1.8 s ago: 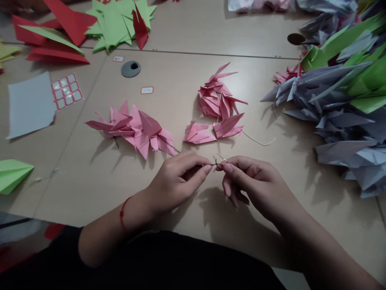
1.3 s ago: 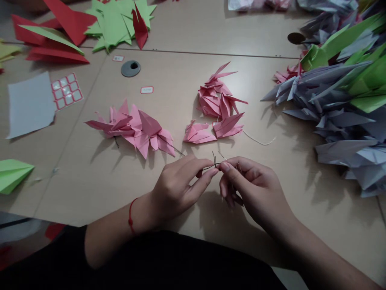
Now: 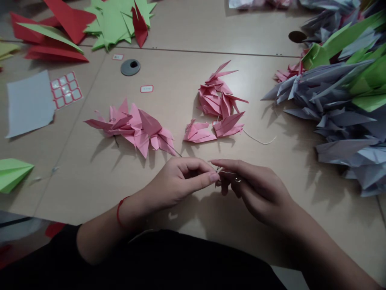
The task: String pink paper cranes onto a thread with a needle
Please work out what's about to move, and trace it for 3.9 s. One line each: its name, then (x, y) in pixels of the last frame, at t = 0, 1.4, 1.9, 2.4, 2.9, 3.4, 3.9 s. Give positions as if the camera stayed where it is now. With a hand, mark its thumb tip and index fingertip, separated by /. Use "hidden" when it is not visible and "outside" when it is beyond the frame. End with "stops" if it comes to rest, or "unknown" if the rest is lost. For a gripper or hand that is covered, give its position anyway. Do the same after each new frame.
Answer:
bent metal wire needle: (229, 176) (226, 180) (219, 162) (217, 171) (216, 173) (215, 168) (217, 168)
dark thread: (216, 171) (215, 171) (212, 172) (210, 170) (210, 168) (210, 161) (211, 162)
left hand: (219, 176)/(223, 185) (213, 172)/(212, 177) (212, 165)/(210, 172) (210, 162)/(205, 170) (210, 162)/(206, 169) (208, 158)/(207, 166) (206, 164)/(209, 168)
right hand: (232, 178)/(208, 164) (217, 180)/(217, 195) (221, 167)/(209, 168) (227, 173)/(216, 173) (223, 173)/(216, 180) (221, 174)/(214, 174) (226, 176)/(217, 172)

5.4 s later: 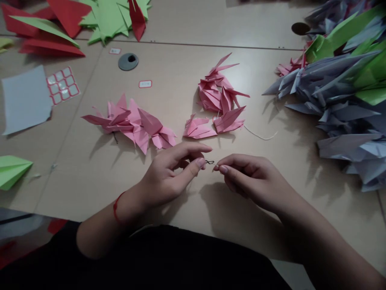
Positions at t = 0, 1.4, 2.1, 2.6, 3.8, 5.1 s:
bent metal wire needle: (216, 168) (208, 171) (215, 165) (216, 160) (214, 156) (217, 155)
dark thread: (209, 162) (213, 172) (216, 167) (216, 163) (200, 143) (214, 162)
left hand: (204, 161)/(212, 150) (200, 170)/(219, 151) (221, 175)/(222, 164) (219, 171)/(221, 170) (200, 149)/(205, 154) (213, 169)/(215, 175)
right hand: (220, 167)/(214, 174) (223, 173)/(213, 177) (223, 168)/(218, 175) (221, 162)/(221, 171) (224, 157)/(226, 164) (219, 163)/(217, 163)

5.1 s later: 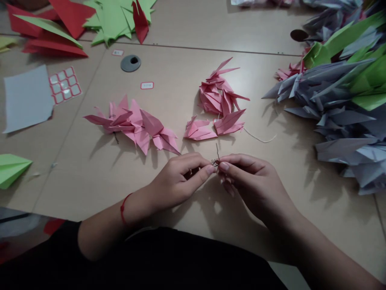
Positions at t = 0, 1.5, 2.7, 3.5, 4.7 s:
bent metal wire needle: (218, 156) (216, 176) (212, 184) (219, 164) (232, 157)
dark thread: (215, 164) (210, 180) (209, 173) (196, 165) (211, 163)
pink paper crane: (199, 130) (199, 130) (199, 130) (201, 131) (213, 142)
left hand: (214, 170)/(215, 176) (210, 180)/(200, 192) (209, 162)/(209, 173) (198, 136)/(205, 112) (210, 150)/(206, 134)
right hand: (220, 164)/(217, 164) (236, 176)/(220, 179) (234, 180)/(216, 186) (237, 165)/(227, 169) (232, 165)/(226, 170)

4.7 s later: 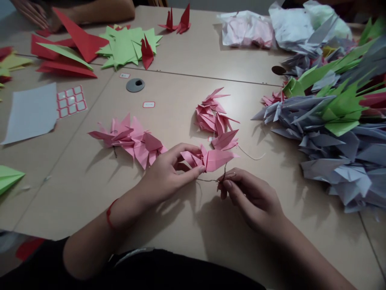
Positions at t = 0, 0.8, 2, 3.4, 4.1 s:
bent metal wire needle: (226, 175) (221, 175) (231, 180) (246, 132) hidden
dark thread: (206, 180) (207, 182) (214, 192) (197, 190) (197, 182)
pink paper crane: (208, 160) (208, 163) (205, 165) (188, 157) (186, 158)
left hand: (205, 168)/(202, 152) (199, 169)/(206, 155) (204, 171)/(207, 166) (202, 175)/(199, 154) (181, 158)/(192, 161)
right hand: (225, 183)/(220, 188) (220, 181)/(217, 190) (233, 185)/(241, 200) (248, 134)/(248, 139) (245, 89)/(249, 91)

